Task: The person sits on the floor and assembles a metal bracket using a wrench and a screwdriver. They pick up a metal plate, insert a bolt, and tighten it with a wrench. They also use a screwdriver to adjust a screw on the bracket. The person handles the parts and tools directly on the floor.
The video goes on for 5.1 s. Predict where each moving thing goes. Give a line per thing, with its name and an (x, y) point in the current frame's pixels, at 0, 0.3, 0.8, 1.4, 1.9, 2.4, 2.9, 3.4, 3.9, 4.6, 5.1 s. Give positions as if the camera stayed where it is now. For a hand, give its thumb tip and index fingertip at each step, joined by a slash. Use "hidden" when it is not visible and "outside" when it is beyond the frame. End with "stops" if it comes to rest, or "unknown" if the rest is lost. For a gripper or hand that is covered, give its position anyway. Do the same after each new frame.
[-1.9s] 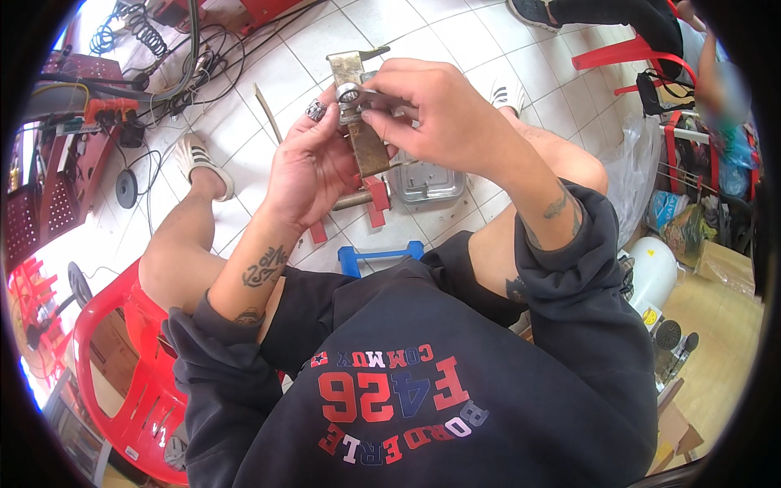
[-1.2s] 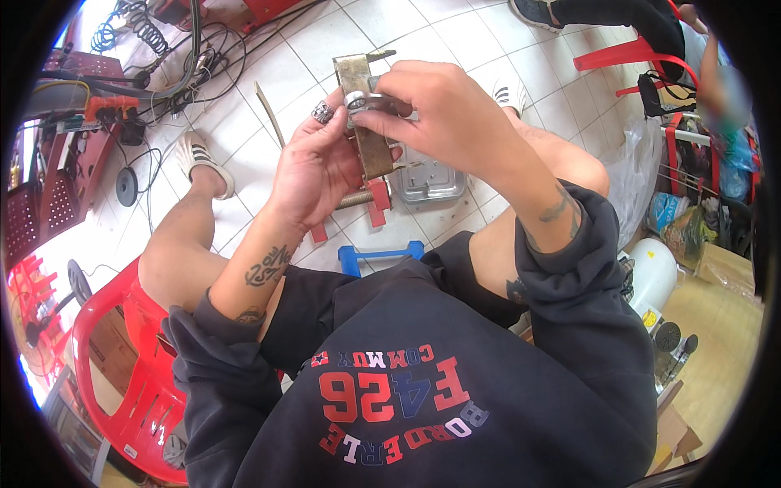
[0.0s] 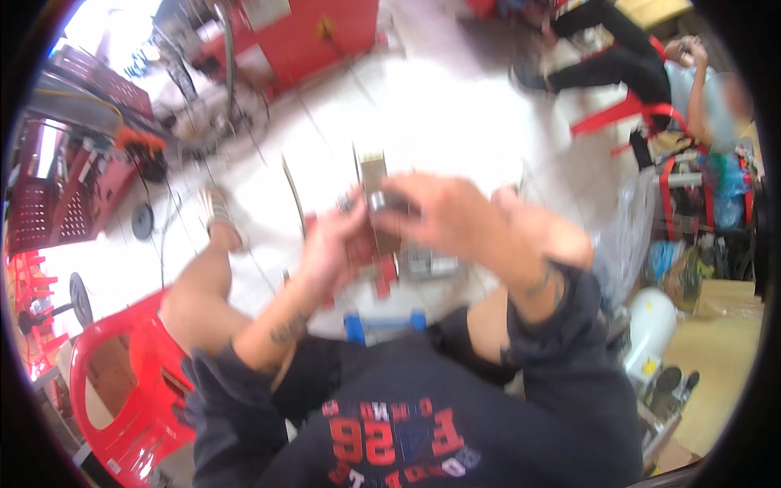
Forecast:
right hand: (386, 218)/(387, 191) (398, 214)/(393, 197) (383, 208)/(392, 195) (382, 206)/(386, 187) (382, 208)/(389, 188) (385, 211)/(391, 191) (388, 211)/(395, 197) stops

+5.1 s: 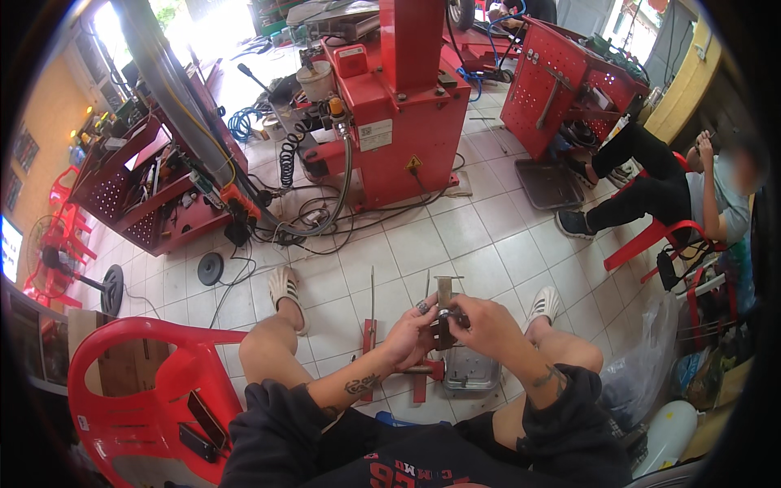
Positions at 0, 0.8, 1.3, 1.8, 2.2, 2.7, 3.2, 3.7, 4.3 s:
silver ring wrench: (460, 317) (460, 317) (454, 319) (448, 316) (448, 314) (466, 298) (472, 299) (480, 294) (473, 296)
left hand: (435, 306)/(447, 294) (434, 308)/(444, 295) (429, 305)/(441, 295) (433, 316)/(443, 295) (435, 316)/(444, 296) (430, 304)/(443, 294) (429, 300)/(436, 288) (439, 313)/(441, 287) (444, 323)/(446, 300)
right hand: (449, 321)/(457, 311) (452, 322)/(457, 310) (446, 324)/(455, 312) (444, 320)/(452, 311) (443, 319)/(453, 314) (452, 297)/(467, 299) (452, 305)/(457, 292) (463, 296)/(462, 299) (461, 297)/(458, 290)

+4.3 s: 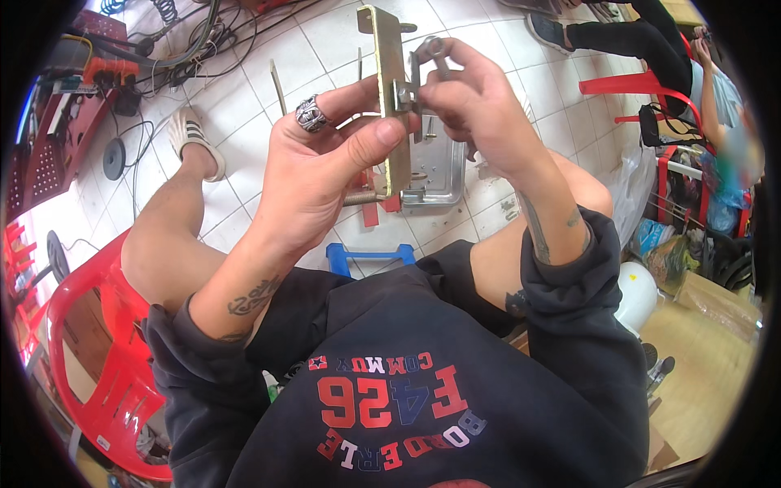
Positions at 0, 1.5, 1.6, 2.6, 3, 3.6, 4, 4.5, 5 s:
brass-coloured metal bracket with bolted slotted plate: (392, 102) (379, 101) (378, 104) (376, 112) (368, 118) (363, 92) (370, 101) (385, 123) (397, 136)
silver ring wrench: (447, 76) (439, 93) (439, 96) (421, 125) (396, 131) (427, 83) (437, 102) (470, 148) (447, 149)
left hand: (396, 127)/(395, 82) (396, 117)/(367, 81) (396, 119)/(367, 82) (385, 128)/(372, 97) (378, 135)/(367, 106) (374, 109)/(363, 82) (374, 134)/(360, 96) (371, 146)/(355, 97) (370, 165)/(353, 107)
right hand: (427, 75)/(416, 66) (399, 101)/(404, 91) (400, 101)/(406, 91) (399, 127)/(385, 109) (396, 129)/(379, 111) (398, 91)/(390, 71) (440, 105)/(415, 77) (447, 139)/(433, 112) (431, 155)/(435, 124)

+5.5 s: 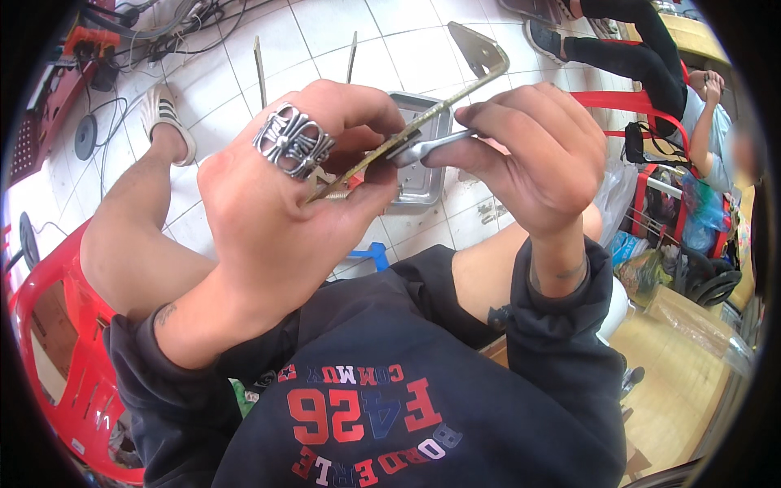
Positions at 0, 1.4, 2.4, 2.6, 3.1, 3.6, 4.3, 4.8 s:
brass-coloured metal bracket with bolted slotted plate: (403, 134) (374, 89) (383, 193) (388, 197) (449, 56) (416, 85) (389, 95) (391, 118)
silver ring wrench: (461, 137) (451, 121) (420, 143) (431, 117) (531, 72) (491, 85) (499, 106) hidden
left hand: (376, 160)/(378, 108) (398, 118)/(365, 73) (394, 228)/(382, 152) (391, 154)/(366, 100) (400, 114)/outside (420, 120)/(421, 26) (394, 107)/(383, 26) (389, 136)/(399, 67)
right hand: (441, 155)/(480, 121) (422, 127)/(446, 107) (402, 206)/(412, 180) (402, 184)/(408, 166) (473, 71)/(456, 77) (444, 98)/(426, 99) (486, 51)/(449, 58) (473, 98)/(479, 94)

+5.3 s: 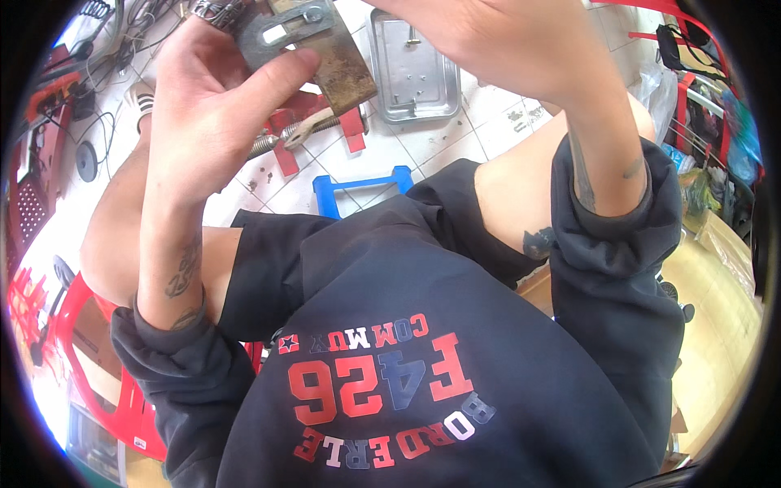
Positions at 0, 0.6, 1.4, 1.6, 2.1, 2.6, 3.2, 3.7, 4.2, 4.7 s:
brass-coloured metal bracket with bolted slotted plate: (312, 22) (329, 42) (348, 72) (355, 78) (268, 2) (305, 19) (342, 79) (350, 91) (356, 85) (351, 73)
silver ring wrench: hidden (428, 21) (430, 28) (435, 31) (353, 4) outside (437, 34) (430, 47) (434, 40) (432, 32)
left hand: (287, 57)/(293, 12) (326, 67)/outside (335, 101)/(369, 15) (363, 120)/(382, 12) (293, 30)/outside (321, 57)/outside (343, 131)/outside (345, 138)/(385, 16) (348, 117)/(376, 21) (351, 100)/outside
right hand: outside (460, 30)/outside (463, 32)/(427, 18) (458, 27)/(427, 18) (362, 12)/(375, 29) outside (459, 32)/(465, 38) (458, 52)/(479, 47) (456, 55)/(465, 56) (454, 45)/(472, 53)

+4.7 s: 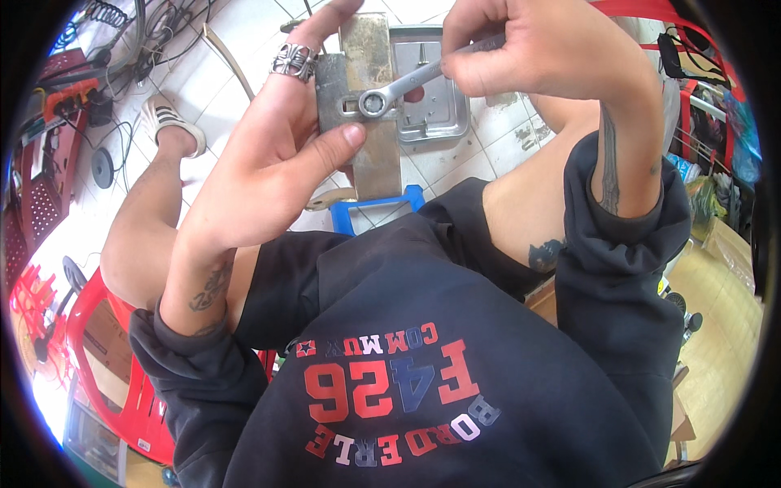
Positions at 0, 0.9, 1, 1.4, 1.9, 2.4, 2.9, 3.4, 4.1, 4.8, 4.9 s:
brass-coloured metal bracket with bolted slotted plate: (371, 105) (355, 85) (355, 82) (348, 63) (298, 39) (325, 56) (340, 65) (380, 118) (321, 63) (358, 128) (364, 134)
silver ring wrench: (441, 67) (434, 57) (435, 55) (435, 45) (377, 50) (413, 35) (426, 45) (442, 82) (422, 26) (424, 91) (425, 94)
left hand: (371, 129)/(364, 11) (332, 100)/outside (332, 96)/outside (337, 76)/outside (284, 47)/outside (311, 69)/outside (327, 83)/outside (371, 136)/(373, 23) (316, 84)/outside (336, 151)/(376, 44) (337, 154)/(378, 50)
right hand: (460, 80)/(476, 84) (465, 72)/(463, 88) (466, 73)/(461, 89) (451, 51)/(459, 80) (396, 58)/(420, 106) (437, 43)/(443, 68) (448, 53)/(446, 70) (457, 75)/(462, 65) (437, 36)/(439, 61) (431, 94)/(446, 83) (434, 97)/(448, 82)

